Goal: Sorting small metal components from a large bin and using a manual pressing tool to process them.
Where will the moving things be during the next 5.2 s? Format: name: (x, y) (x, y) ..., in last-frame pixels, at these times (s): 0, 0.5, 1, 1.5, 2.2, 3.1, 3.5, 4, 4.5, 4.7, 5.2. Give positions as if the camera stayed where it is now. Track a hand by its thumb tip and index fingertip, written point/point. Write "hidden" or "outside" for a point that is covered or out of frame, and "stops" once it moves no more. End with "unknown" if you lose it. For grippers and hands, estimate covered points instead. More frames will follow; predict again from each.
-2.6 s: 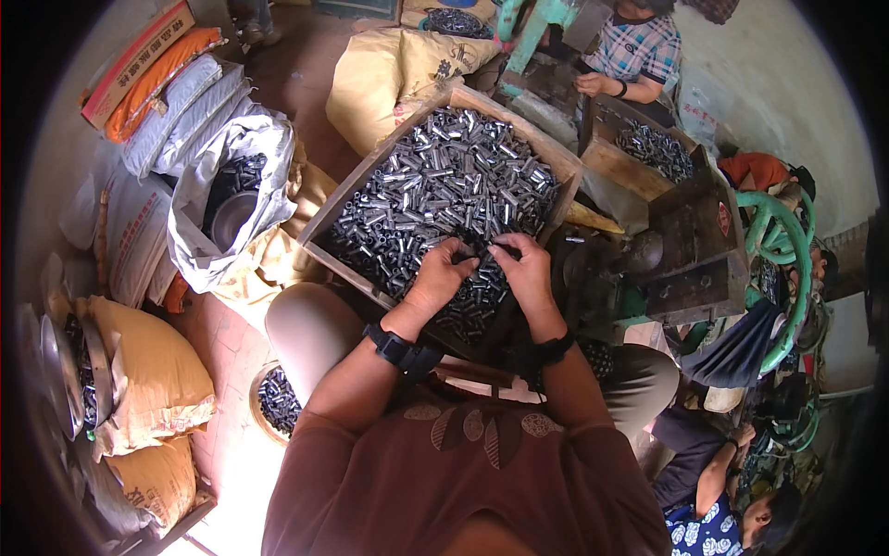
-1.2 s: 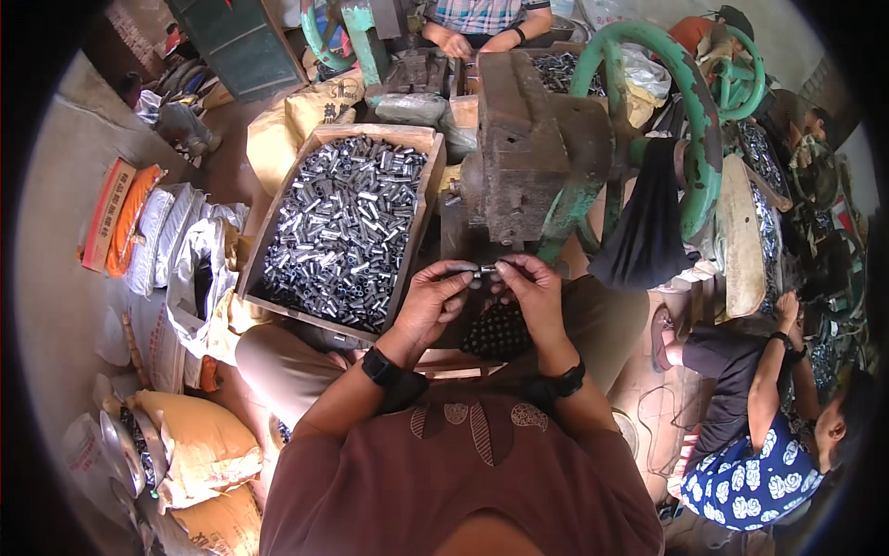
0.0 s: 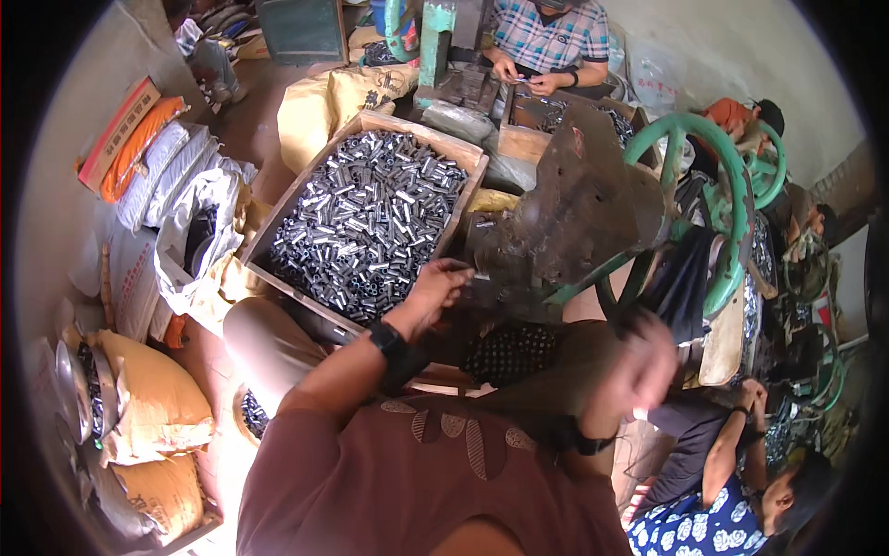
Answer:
small steel sleeve: (479, 278) (497, 252) (501, 252) (497, 252) (447, 248) (408, 263) (417, 276) (428, 298) hidden hidden hidden
small steel sleeve: hidden hidden hidden hidden hidden hidden hidden hidden hidden (386, 255) (434, 275)
left hand: (472, 274)/(471, 270) (487, 252)/(485, 249) (496, 251)/(493, 245) (484, 250)/(485, 244) (449, 260)/(446, 246) (392, 263)/(391, 264) (403, 274)/(405, 270) (417, 300)/(430, 294) (359, 264)/(355, 261) (362, 265)/(362, 259) (417, 276)/(414, 271)
right hand: (632, 334)/(644, 317) (700, 278)/(723, 275) (685, 298)/(713, 303) (722, 251)/(735, 248) (715, 300)/(748, 302) (422, 263)/(419, 258) (433, 276)/(429, 270) (431, 292)/(430, 258) (382, 260)/(389, 248) (386, 259)/(391, 249) (445, 270)/(444, 269)

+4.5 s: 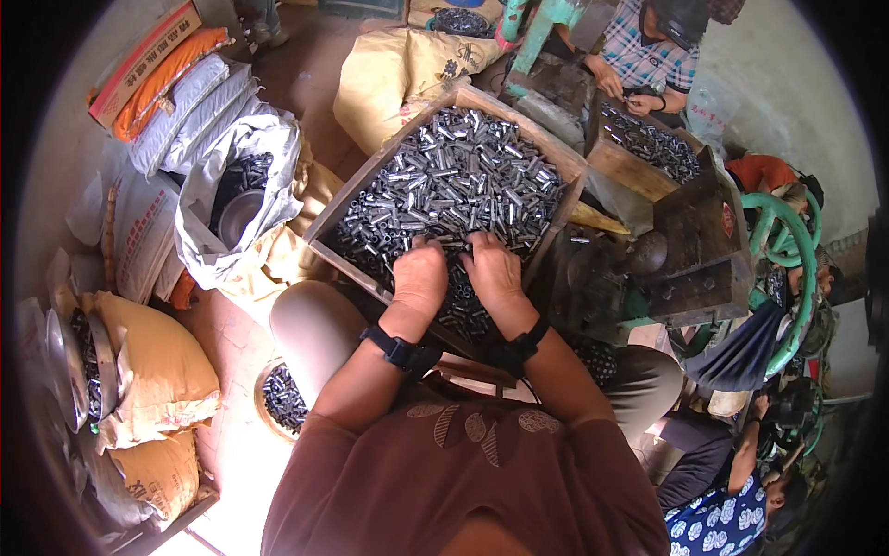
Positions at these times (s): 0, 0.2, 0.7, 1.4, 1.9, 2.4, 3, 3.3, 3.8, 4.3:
small steel sleeve: hidden (469, 251) (531, 287) (599, 329) (592, 340) (567, 262) (577, 263) (577, 264) (578, 268) (585, 266)
left hand: (438, 256)/(432, 251) (441, 257)/(442, 252) (516, 286)/(512, 280) (587, 328)/(590, 319) (589, 340)/(590, 331) (557, 261)/(558, 259) (576, 263)/(574, 258) (570, 260)/(567, 253) (573, 266)/(571, 259) (577, 265)/(577, 259)
right hand: (464, 256)/(474, 245) (469, 255)/(476, 245) (543, 284)/(538, 280) (612, 330)/(608, 328) (603, 338)/(597, 337) (731, 359)/(751, 365) (777, 325)/(781, 323) (741, 346)/(754, 348) (769, 331)/(776, 328) (765, 339)/(772, 344)

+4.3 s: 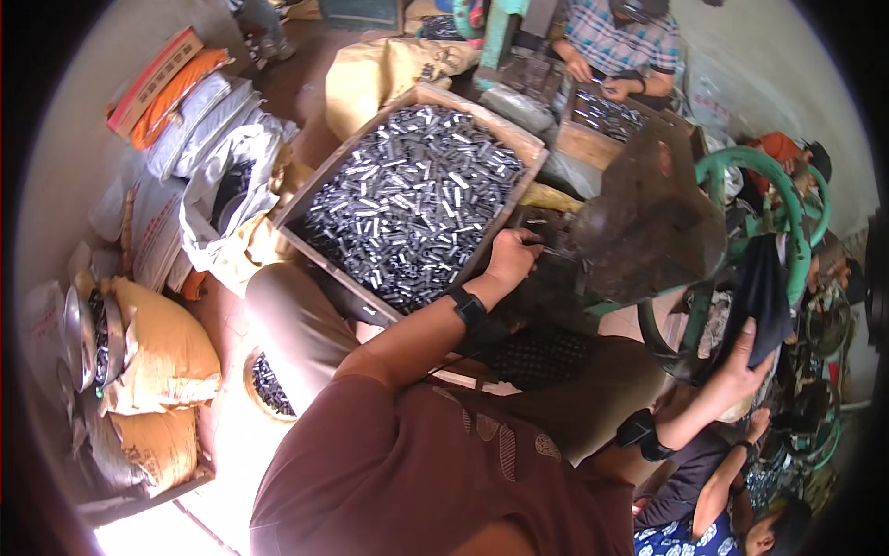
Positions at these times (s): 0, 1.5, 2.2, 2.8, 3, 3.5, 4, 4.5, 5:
small steel sleeve: (547, 250) (437, 241) (450, 251) (453, 257) (471, 251) (453, 257) (473, 299) hidden hidden
left hand: (538, 249)/(538, 243) (425, 246)/(424, 226) (434, 251)/(442, 246) (438, 255)/(440, 251) (434, 249)/(436, 246) (439, 253)/(440, 253) (461, 296)/(476, 292) (387, 215)/(396, 216) (391, 222)/(396, 219)
right hand: (751, 318)/(766, 328) (451, 252)/(453, 242) (467, 246)/(468, 246) (470, 252)/(469, 251) (480, 247)/(478, 248) (468, 257)/(466, 254) (475, 299)/(474, 257) (421, 234)/(424, 227) (431, 247)/(427, 234)

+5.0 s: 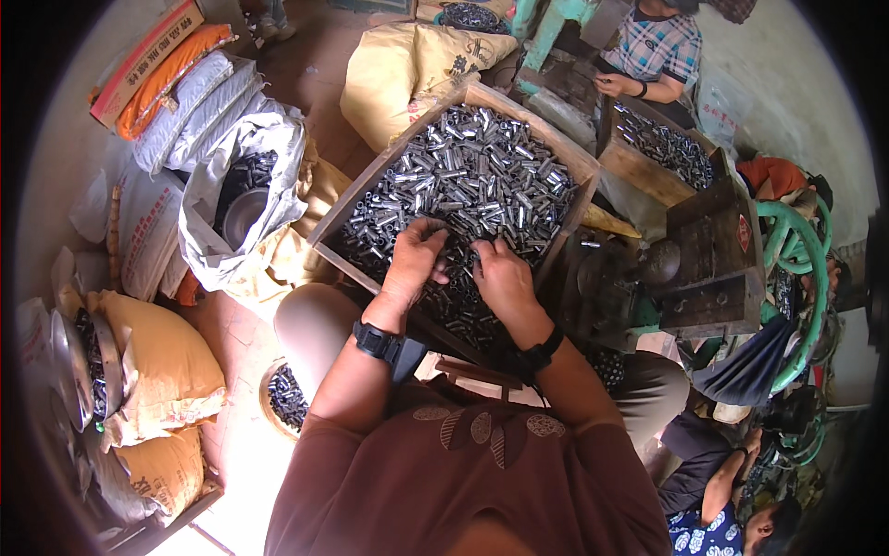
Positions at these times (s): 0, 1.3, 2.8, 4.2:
small steel sleeve: hidden (605, 339) (584, 312) (581, 266)
left hand: (444, 237)/(447, 233) (601, 328)/(600, 324) (578, 307)/(577, 304) (566, 265)/(563, 252)
right hand: (483, 264)/(480, 250) (602, 352)/(614, 321) (665, 372)/(672, 362) (779, 345)/(786, 343)

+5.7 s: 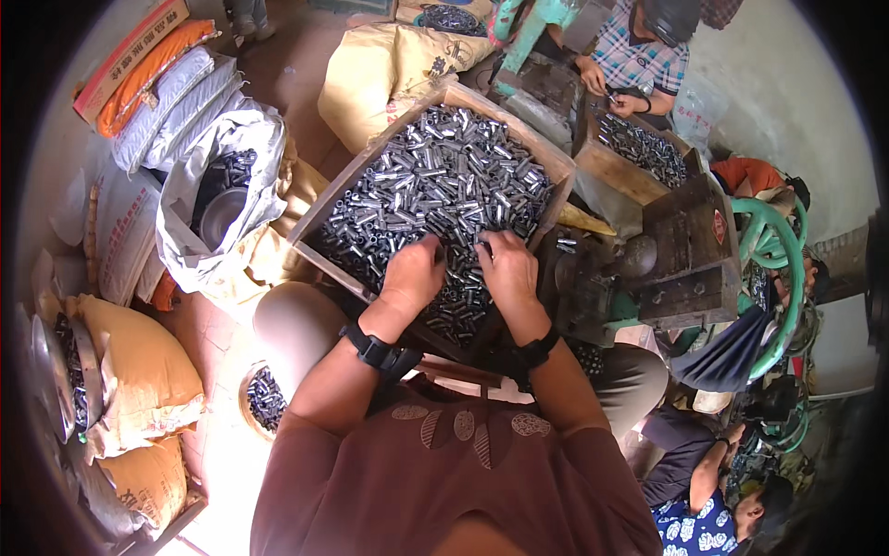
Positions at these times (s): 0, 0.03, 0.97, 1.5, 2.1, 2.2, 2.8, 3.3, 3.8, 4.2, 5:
small steel sleeve: hidden hidden (483, 259) (493, 268) (506, 311) hidden hidden hidden hidden hidden hidden
small steel sleeve: hidden hidden hidden hidden hidden hidden hidden (500, 274) (587, 325) (594, 339) (550, 275)
left hand: (440, 264)/(433, 255) (440, 260)/(431, 251) (469, 255)/(469, 252) (482, 269)/(482, 263) (504, 318)/(513, 304) (496, 289)/(508, 280) (390, 246)/(388, 239) (432, 258)/(421, 245) (571, 318)/(580, 315) (584, 340)/(588, 331) (545, 276)/(541, 272)
right hand: (479, 247)/(485, 238) (476, 245)/(481, 236) (495, 260)/(496, 256) (505, 262)/(504, 264) (507, 308)/(505, 257) (504, 285)/(501, 245) (436, 256)/(436, 252) (499, 277)/(498, 267) (600, 328)/(596, 322) (608, 339)/(602, 334) (720, 391)/(738, 395)

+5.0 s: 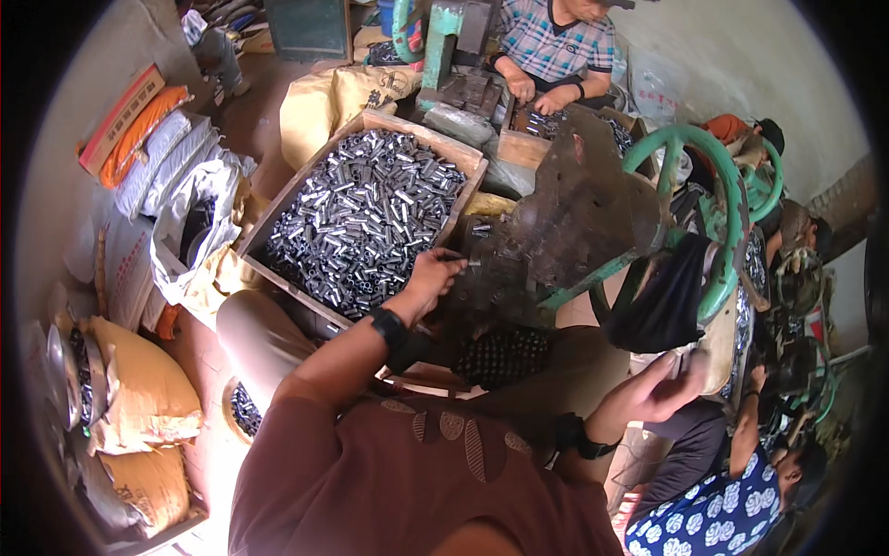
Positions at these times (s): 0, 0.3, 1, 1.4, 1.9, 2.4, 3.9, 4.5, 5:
small steel sleeve: (472, 263) (487, 248) (495, 254) (479, 254) (497, 256) (502, 253) (400, 257) (408, 266) (410, 276)
left hand: (466, 265)/(463, 262) (475, 249)/(476, 247) (491, 255)/(488, 251) (468, 250)/(469, 242) (494, 250)/(493, 250) (498, 250)/(496, 246) (384, 252)/(385, 254) (392, 262)/(393, 259) (404, 272)/(402, 271)
right hand: (671, 351)/(699, 353) (664, 306)/(696, 309) (672, 302)/(701, 313) (710, 260)/(729, 260) (660, 316)/(688, 326) (691, 296)/(714, 306) (409, 262)/(412, 242) (422, 264)/(420, 262) (420, 279)/(421, 263)

